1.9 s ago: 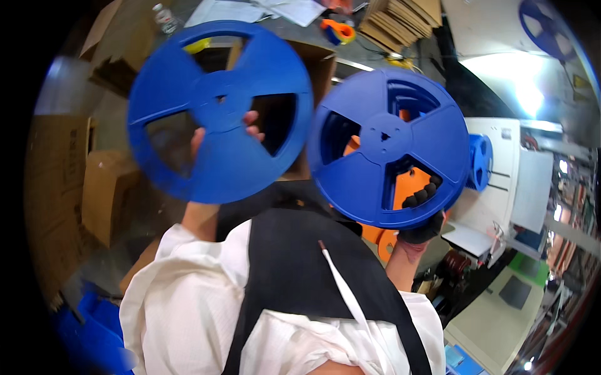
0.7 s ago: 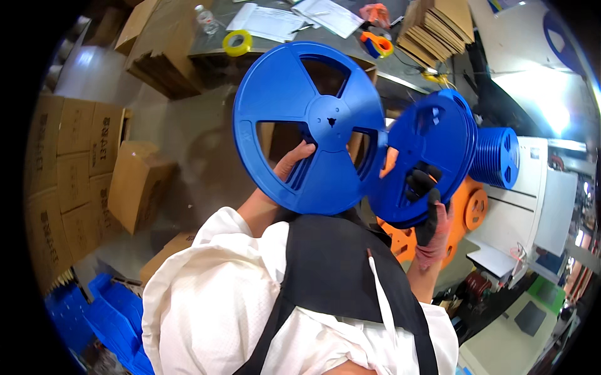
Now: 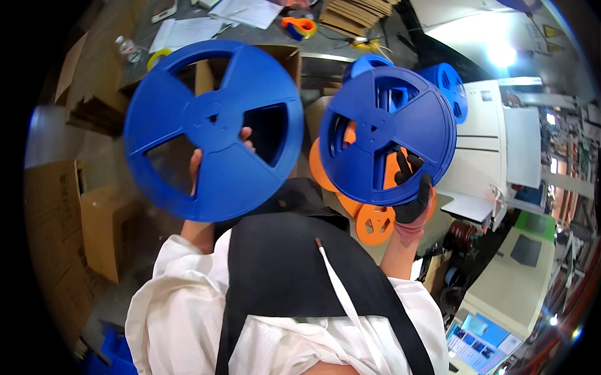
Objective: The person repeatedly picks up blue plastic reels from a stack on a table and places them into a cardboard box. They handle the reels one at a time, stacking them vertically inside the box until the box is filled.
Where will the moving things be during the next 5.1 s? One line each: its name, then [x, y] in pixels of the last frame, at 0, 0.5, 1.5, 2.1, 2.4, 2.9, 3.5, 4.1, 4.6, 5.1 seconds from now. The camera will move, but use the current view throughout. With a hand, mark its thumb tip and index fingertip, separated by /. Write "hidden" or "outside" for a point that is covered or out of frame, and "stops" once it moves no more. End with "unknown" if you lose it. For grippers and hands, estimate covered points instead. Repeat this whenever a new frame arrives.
stack of blue plastic reels: [213, 126] [181, 128] [251, 114] [234, 117] [223, 114] [220, 124] [284, 109] [242, 109] [222, 138] [249, 130]
blue plastic reels: [385, 134] [372, 120] [298, 102] [384, 135] [389, 136] [393, 136] hidden hidden hidden hidden
left hand: [195, 148]/[241, 129] [162, 168]/[203, 134] [303, 145]/[310, 129] [214, 135]/[255, 124] [201, 140]/[240, 126] [210, 139]/[228, 129] [276, 144]/[295, 134] [248, 153]/[263, 139] [233, 158]/[233, 153] [238, 141]/[235, 147]
right hand: [426, 177]/[416, 161] [438, 182]/[428, 163] [315, 191]/[315, 148] [447, 173]/[431, 156] [451, 185]/[438, 168] [463, 183]/[451, 159] [233, 211]/[236, 154] [227, 215]/[211, 174] [244, 159]/[244, 140] [254, 139]/[252, 140]

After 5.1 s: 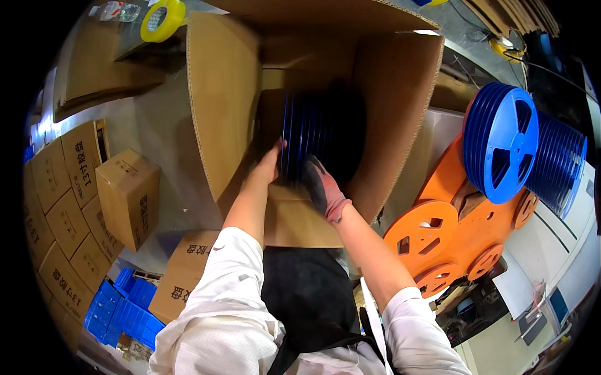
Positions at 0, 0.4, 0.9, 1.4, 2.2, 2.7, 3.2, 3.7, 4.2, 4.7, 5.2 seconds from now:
stack of blue plastic reels: [502, 142] [502, 142] [502, 142] [515, 153] [454, 326] [422, 373] [464, 327] [470, 305] [465, 331] [460, 327] [449, 326]
blue plastic reels: hidden hidden hidden hidden hidden hidden outside outside [113, 356] outside outside
left hand: [285, 143]/[282, 142] [268, 138]/[268, 140] [284, 182]/[275, 169] [285, 239]/[277, 223] [196, 318]/[170, 293] outside/[348, 370] outside outside outside/[138, 330] outside/[325, 354] outside
right hand: [307, 165]/[306, 156] [370, 210]/[375, 183] [457, 160]/[476, 142] [498, 183]/[506, 168] outside outside outside outside/[485, 373] outside outside/[437, 371] outside/[468, 357]

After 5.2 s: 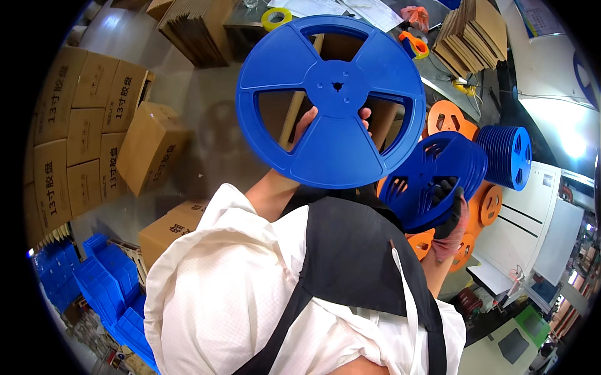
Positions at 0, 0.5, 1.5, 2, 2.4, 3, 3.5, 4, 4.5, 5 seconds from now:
stack of blue plastic reels: [434, 180] [450, 154] [454, 147] [458, 138] [434, 120] [411, 154] [413, 153] [388, 134] [418, 173] [413, 176]
blue plastic reels: [332, 97] [315, 86] [382, 92] [404, 119] [378, 104] [317, 87] [375, 121] [367, 125] [340, 99] [312, 113]
left hand: [310, 105]/[359, 104] [284, 106]/[335, 103] [374, 119]/[363, 81] [394, 143]/[378, 90] [386, 139]/[375, 106] [290, 112]/[293, 105] [356, 149]/[344, 115] [365, 148]/[368, 148] [312, 113]/[336, 121] [311, 126]/[310, 124]
right hand: [461, 191]/[453, 181] [476, 218]/[480, 196] [482, 221]/[485, 192] [422, 199]/[430, 176] [411, 199]/[437, 169] [450, 215]/[452, 195] [419, 195]/[416, 179] [375, 166]/[380, 153] [439, 183]/[427, 178] [437, 196]/[425, 189]

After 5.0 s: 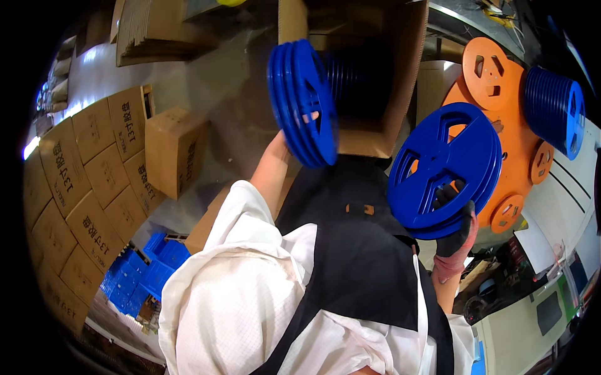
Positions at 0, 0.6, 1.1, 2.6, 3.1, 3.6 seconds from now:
stack of blue plastic reels: [445, 171] [443, 175] [458, 152] [489, 191] [490, 170] [489, 171]
blue plastic reels: [302, 103] [319, 84] [319, 79] hidden hidden hidden
blue plastic reels: hidden hidden hidden [367, 127] [308, 115] [248, 107]
left hand: [311, 109]/[314, 102] [311, 96]/[307, 102] [300, 121]/[298, 118] [338, 153]/[420, 139] [278, 150]/[358, 111] [229, 151]/[311, 94]
right hand: [473, 205]/[460, 186] [459, 214]/[456, 200] [491, 230]/[489, 203] [494, 237]/[502, 218] [517, 249]/[517, 230] [515, 254]/[516, 238]

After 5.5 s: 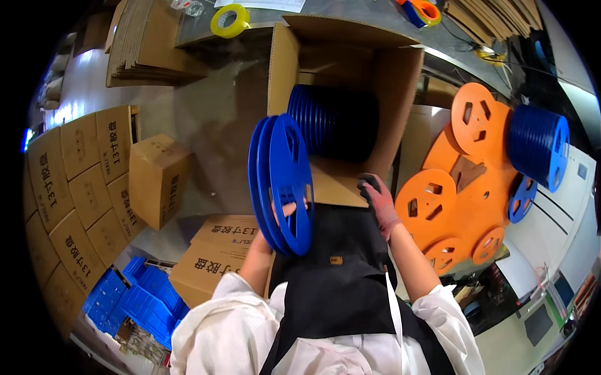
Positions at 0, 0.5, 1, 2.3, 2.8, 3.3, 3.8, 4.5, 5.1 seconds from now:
blue plastic reels: [282, 185] [281, 178] [295, 148] [300, 114] [300, 115] [300, 115] [300, 115] hidden hidden
single blue plastic reel: hidden hidden hidden hidden [565, 153] [558, 160] [505, 178] [375, 211] [370, 212]
left hand: [297, 202]/[299, 183] [297, 210]/[299, 200] [309, 178]/[297, 163] [301, 140]/[285, 133] [322, 190]/[313, 177] [336, 186]/[329, 176] [318, 173]/[316, 162] [374, 203]/[377, 157] [326, 173]/[312, 132]
right hand: [366, 184]/[363, 176] [299, 143]/[288, 126] [323, 142]/[319, 130] [343, 158]/[355, 137] [517, 156]/[535, 151] [528, 166]/[540, 161] [505, 231]/[507, 214] [440, 247]/[433, 228] [445, 244]/[435, 223]

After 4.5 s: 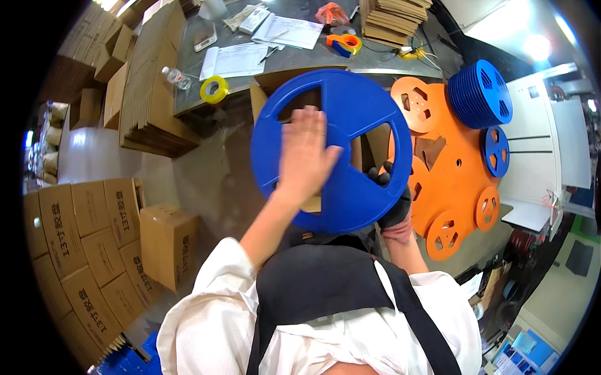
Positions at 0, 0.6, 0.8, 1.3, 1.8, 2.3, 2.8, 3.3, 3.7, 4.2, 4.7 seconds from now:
single blue plastic reel: [332, 150] [331, 156] [332, 136] [276, 152] [257, 163] [271, 165] [277, 152] stops
left hand: [332, 151]/[318, 116] [299, 150]/[284, 129] [279, 150]/[259, 133] [268, 160]/[302, 145] [252, 170]/[276, 159] [291, 181]/[279, 176] [279, 162]/[274, 163] [296, 160]/[291, 150] [293, 164]/[287, 159] [293, 165]/[284, 155] [300, 187]/[289, 174]
right hand: [404, 177]/[391, 165] [405, 171]/[388, 159] [408, 160]/[392, 147] [362, 206]/[355, 173] [366, 157]/[360, 151] [285, 175]/[277, 164] [302, 177]/[295, 166] [330, 165]/[334, 151] [326, 161]/[331, 150] [327, 159]/[331, 143] [324, 176]/[328, 159]

